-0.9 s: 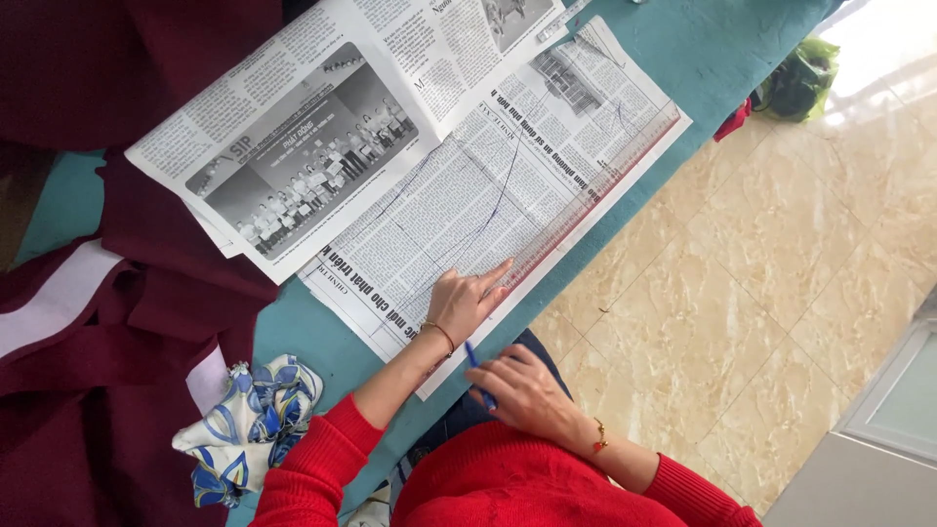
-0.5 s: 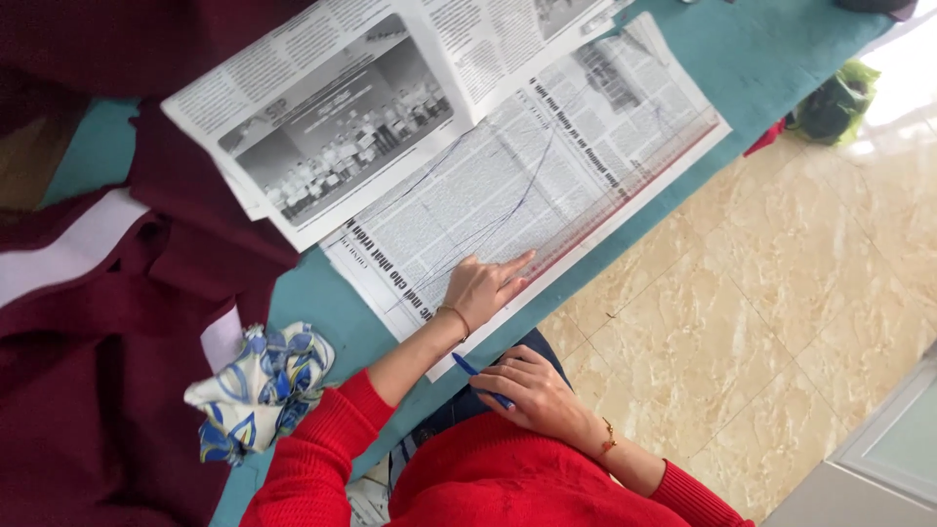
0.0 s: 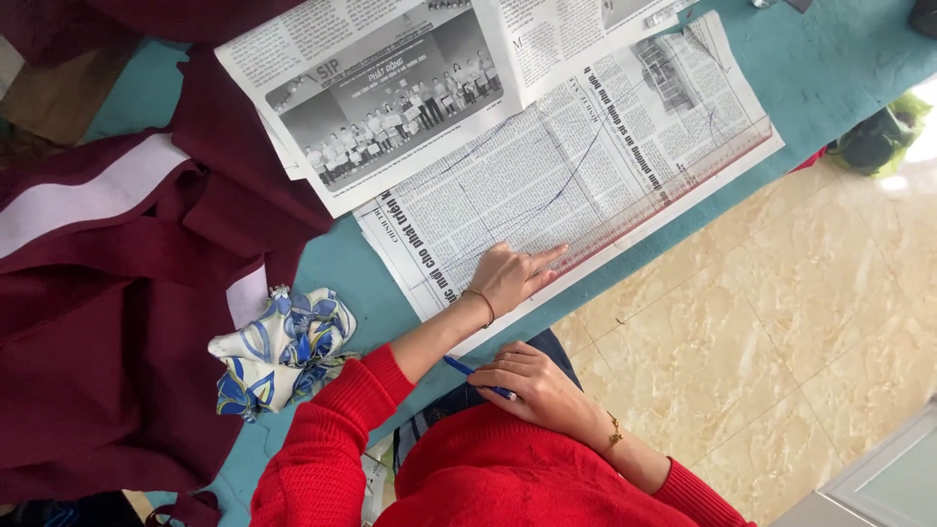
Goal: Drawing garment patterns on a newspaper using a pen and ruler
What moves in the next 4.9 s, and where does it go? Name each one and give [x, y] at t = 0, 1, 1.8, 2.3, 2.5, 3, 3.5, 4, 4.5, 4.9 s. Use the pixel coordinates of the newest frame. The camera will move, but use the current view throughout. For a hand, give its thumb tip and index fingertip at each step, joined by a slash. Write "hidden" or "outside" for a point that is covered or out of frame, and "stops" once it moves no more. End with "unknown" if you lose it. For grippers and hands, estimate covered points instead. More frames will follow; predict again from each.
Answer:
clear ruler with red markings: [630, 222] [630, 224] [702, 275] [710, 151] [828, 32] [778, 15] stops
blue pen: [479, 378] [659, 322] [796, 269] outside outside outside outside outside outside outside
folded newspaper with group photo: [447, 73] [447, 73] [447, 73] [447, 73] [447, 73] [447, 73] [468, 38] outside outside outside
left hand: [553, 273]/[565, 247] [562, 277]/[580, 245] [614, 317]/[644, 294] [746, 208]/[760, 162] [712, 226]/[707, 187] [639, 257]/[617, 233] [568, 227]/[543, 203] [574, 206]/[558, 179] [693, 162]/[658, 135] [716, 170]/[692, 145]
right hand: [478, 393]/[468, 380] [647, 326]/[641, 318] [693, 281]/[700, 255] [879, 115]/[905, 78] [897, 8]/outside outside outside outside outside outside

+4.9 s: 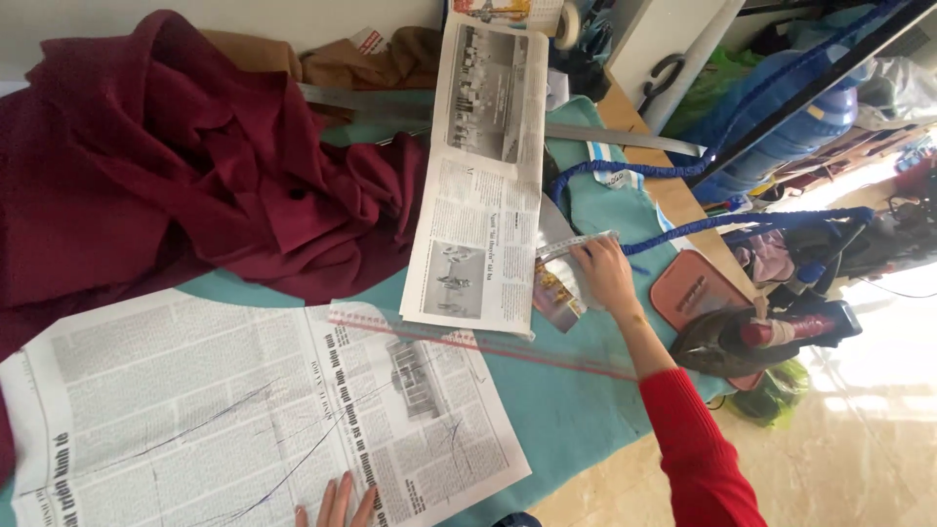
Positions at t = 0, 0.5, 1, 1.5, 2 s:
blue pen: [622, 261] [632, 273] [615, 280] stops
black-handled scissors: [553, 179] [553, 179] [553, 179] [556, 193] [601, 166]
left hand: [392, 524]/[376, 488] [398, 500]/[382, 477] [393, 510]/[374, 479] outside/[359, 485] outside/[352, 499]
right hand: [573, 245]/[581, 250] [604, 281]/[612, 268] [562, 213]/[574, 187] [556, 226]/[574, 201] [652, 197]/[653, 191]

